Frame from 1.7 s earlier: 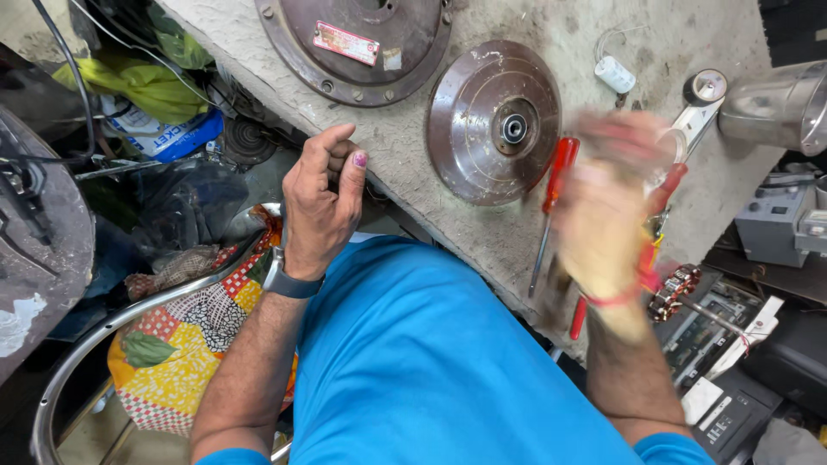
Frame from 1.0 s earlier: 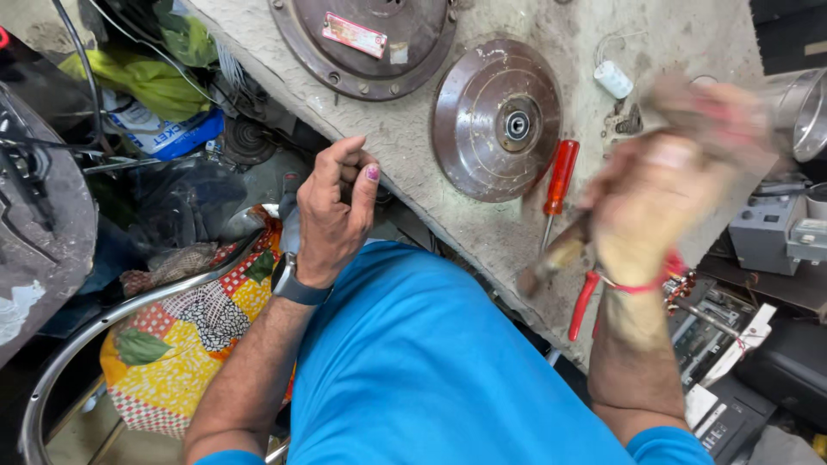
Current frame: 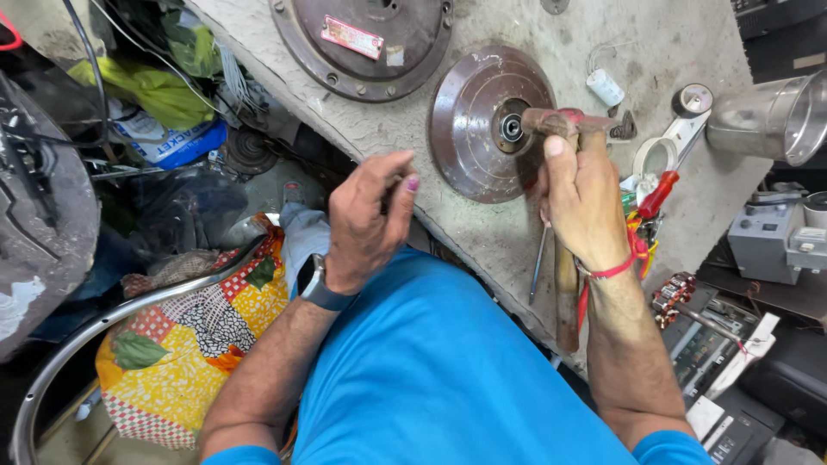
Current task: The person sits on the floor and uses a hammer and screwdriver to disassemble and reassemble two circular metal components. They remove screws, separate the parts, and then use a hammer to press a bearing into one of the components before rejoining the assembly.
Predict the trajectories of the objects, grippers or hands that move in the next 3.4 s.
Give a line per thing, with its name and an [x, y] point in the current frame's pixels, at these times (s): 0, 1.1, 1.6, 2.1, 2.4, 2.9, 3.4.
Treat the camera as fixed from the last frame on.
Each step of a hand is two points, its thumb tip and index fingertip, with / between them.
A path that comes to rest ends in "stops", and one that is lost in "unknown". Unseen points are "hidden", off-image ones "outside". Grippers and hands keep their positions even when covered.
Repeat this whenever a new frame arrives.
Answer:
wooden-handled hammer: [566, 222] [525, 217] [517, 229] [510, 219] [619, 265] [613, 255] [593, 247]
left hand: [417, 177]/[410, 145] [463, 92]/[484, 40] [507, 30]/[534, 9] [582, 13]/[570, 46] [577, 38]/[575, 63] [587, 54]/[588, 82] [588, 35]/[576, 83]
right hand: [559, 147]/[548, 134] [514, 258]/[533, 239] [499, 266]/[522, 257] [501, 257]/[527, 242] [548, 305]/[578, 281] [558, 293]/[582, 270] [550, 287]/[575, 260]

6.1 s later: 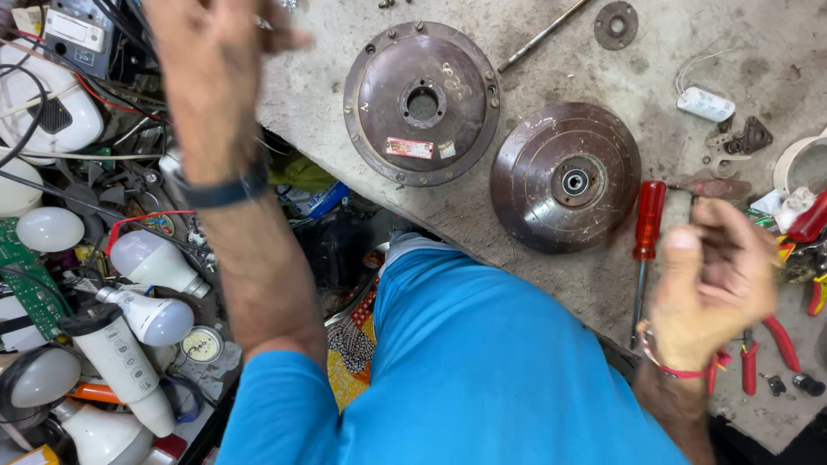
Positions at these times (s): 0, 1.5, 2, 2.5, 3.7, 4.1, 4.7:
small steel ball bearing: hidden [573, 278] [576, 289] [589, 253] [570, 182] [582, 185] [431, 103]
small clear plastic wrapper: hidden [565, 282] [563, 286] [595, 317] hidden hidden hidden
left hand: outside [559, 294]/[558, 286] [557, 293]/[556, 285] [576, 311]/[574, 306] unknown
right hand: [675, 231]/[709, 211] [599, 257]/[576, 261] [595, 274]/[580, 255] [583, 264]/[558, 250] [560, 207]/[587, 176] [573, 190]/[599, 173] [434, 119]/[428, 83]

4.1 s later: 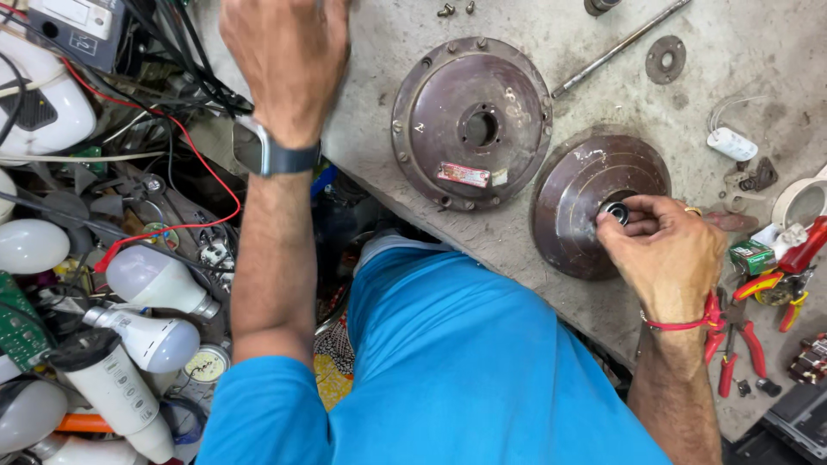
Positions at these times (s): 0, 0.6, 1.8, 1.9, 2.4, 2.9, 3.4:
wooden-handled hammer: [724, 227] [724, 227] [724, 227] [724, 227] [713, 292] [572, 261] [509, 212]
small steel ball bearing: [614, 214] [491, 130] [483, 131] stops
right hand: [606, 220]/[630, 204] [490, 146]/[491, 109] [673, 234]/[718, 211] [714, 278]/[753, 270] [699, 314]/[717, 316] [568, 265]/[617, 212] [521, 222]/[527, 170]

